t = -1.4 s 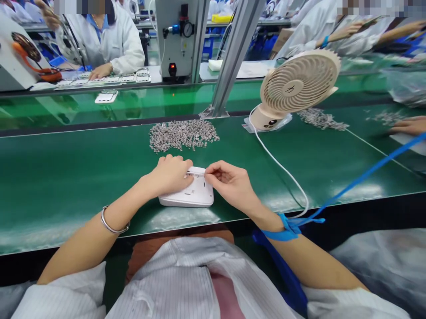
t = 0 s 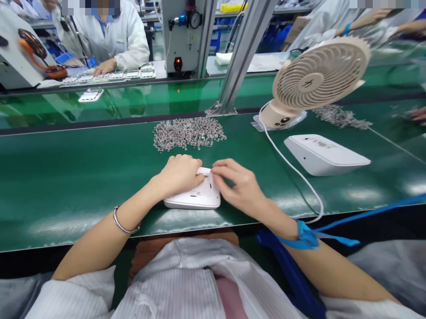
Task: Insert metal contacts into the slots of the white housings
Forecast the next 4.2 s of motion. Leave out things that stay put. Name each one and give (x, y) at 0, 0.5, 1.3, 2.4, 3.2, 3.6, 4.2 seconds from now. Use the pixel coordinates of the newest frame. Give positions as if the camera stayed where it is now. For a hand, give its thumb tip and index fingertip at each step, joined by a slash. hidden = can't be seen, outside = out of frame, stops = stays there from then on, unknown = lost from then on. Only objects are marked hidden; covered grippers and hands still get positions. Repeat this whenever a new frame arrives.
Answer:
white plastic housing: (194, 191) (174, 189) (109, 175) (24, 174) (24, 174) hidden hidden
white plastic housing: (325, 154) (324, 155) (336, 159) (159, 185) (155, 183) stops
left hand: (200, 173)/(195, 173) (181, 172)/(183, 169) (117, 162)/(119, 157) (180, 211)/(178, 194) (192, 196)/(187, 182) (194, 195)/(186, 182) (193, 192)/(187, 179)
right hand: (217, 174)/(207, 176) (291, 165)/(328, 151) (306, 170)/(350, 152) (198, 146)/(197, 151) (185, 168)/(184, 175) (189, 171)/(183, 173) (189, 176)/(181, 174)

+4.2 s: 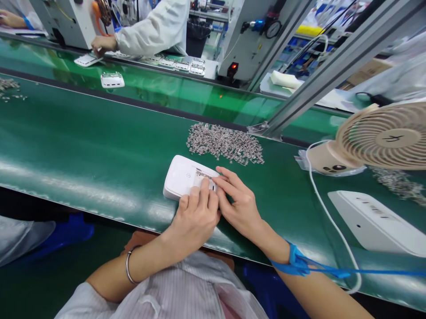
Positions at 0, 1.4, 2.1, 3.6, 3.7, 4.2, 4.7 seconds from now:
white plastic housing: (190, 180) (189, 183) (74, 168) (88, 165) stops
white plastic housing: (374, 222) (374, 222) (378, 222) (214, 183) (209, 182) (212, 189) (210, 189)
left hand: (217, 205)/(212, 188) (204, 201)/(207, 183) (143, 169)/(134, 153) (221, 215)/(224, 194) (220, 206)/(219, 191) (231, 212)/(229, 194) (230, 211)/(227, 193)
right hand: (218, 187)/(208, 181) (209, 171)/(206, 166) (359, 222)/(391, 226) (251, 168)/(250, 171) (247, 172)/(248, 174) (230, 178)/(225, 181) (230, 180)/(225, 183)

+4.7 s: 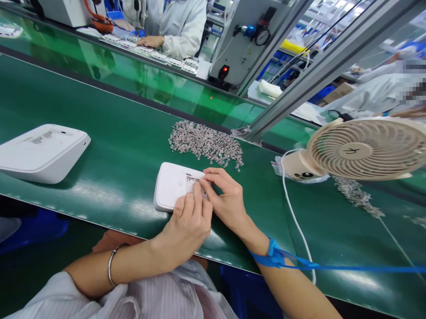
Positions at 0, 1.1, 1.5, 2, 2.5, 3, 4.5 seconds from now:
white plastic housing: (182, 188) (174, 188) (24, 125) stops
left hand: (203, 212)/(203, 193) (186, 201)/(187, 182) (149, 180)/(143, 169) (129, 168)/(120, 151) (143, 174)/(135, 157) (143, 174)/(135, 157) (144, 178)/(136, 160)
right hand: (206, 180)/(201, 183) (223, 169)/(224, 170) (239, 166)/(242, 168) (235, 166)/(234, 168) (232, 168)/(230, 170) (226, 168)/(222, 173) (211, 172)/(204, 172)

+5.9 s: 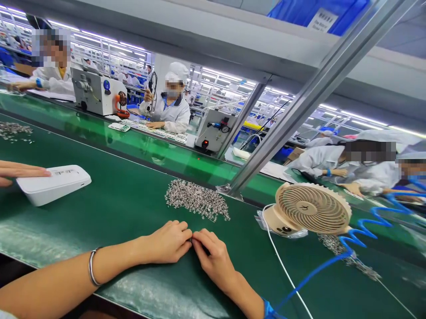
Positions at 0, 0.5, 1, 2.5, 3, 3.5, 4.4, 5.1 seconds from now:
white plastic housing: hidden hidden (371, 306) (288, 254) (160, 260) (165, 258) (164, 264) (166, 264)
left hand: (188, 242)/(185, 243) (189, 239)/(186, 244) (189, 240)/(185, 242) (192, 237)/(196, 225) (159, 269)/(165, 251) (181, 290)/(188, 272) (198, 301)/(200, 267) (197, 300)/(198, 268)
right hand: (196, 238)/(190, 241) (197, 238)/(192, 243) (198, 236)/(194, 242) (287, 262)/(281, 260) (192, 271)/(186, 279) (203, 255)/(199, 263) (199, 251)/(194, 257) (202, 256)/(194, 257)

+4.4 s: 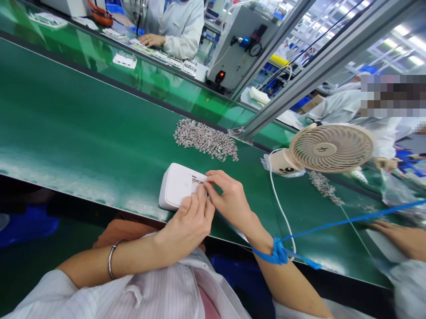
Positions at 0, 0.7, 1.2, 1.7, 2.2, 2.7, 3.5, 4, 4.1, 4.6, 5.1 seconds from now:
white plastic housing: (184, 189) (187, 188) (158, 166) (36, 106) stops
white plastic housing: (386, 245) (386, 245) (386, 245) (283, 193) (160, 165) (173, 181) (174, 177) (175, 176) (175, 176) (179, 179) (175, 178)
left hand: (206, 215)/(209, 194) (205, 214)/(207, 194) (176, 182)/(174, 170) (170, 180)/(170, 160) (179, 193)/(167, 185) (192, 208)/(190, 184) (186, 210)/(181, 179) (189, 204)/(181, 175) (190, 203)/(181, 175) (200, 206)/(187, 178) (200, 206)/(191, 180)
right hand: (209, 182)/(203, 186) (212, 185)/(204, 186) (242, 178)/(247, 172) (275, 196)/(296, 186) (233, 163)/(233, 161) (235, 157)/(234, 160) (235, 157)/(231, 158) (231, 162)/(224, 162) (225, 164)/(218, 163) (218, 167)/(212, 167) (199, 175)/(196, 179)

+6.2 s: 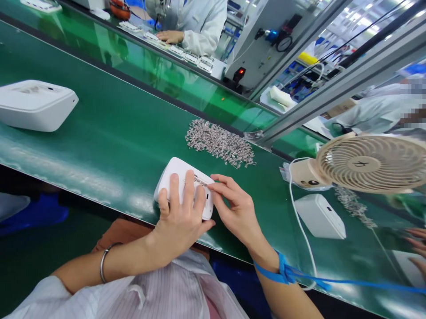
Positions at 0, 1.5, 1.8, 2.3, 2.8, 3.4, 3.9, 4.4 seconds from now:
white plastic housing: (184, 188) (76, 119) stops
white plastic housing: (321, 216) (331, 210) (232, 225) (202, 200) (200, 200) (196, 181) (177, 186) (176, 188)
right hand: (214, 191)/(205, 190) (291, 219)/(327, 211) (235, 245)/(238, 213) (226, 162)/(224, 164) (228, 160)/(224, 159) (234, 169)/(232, 171) (203, 179)/(198, 183) (199, 178)/(196, 182)

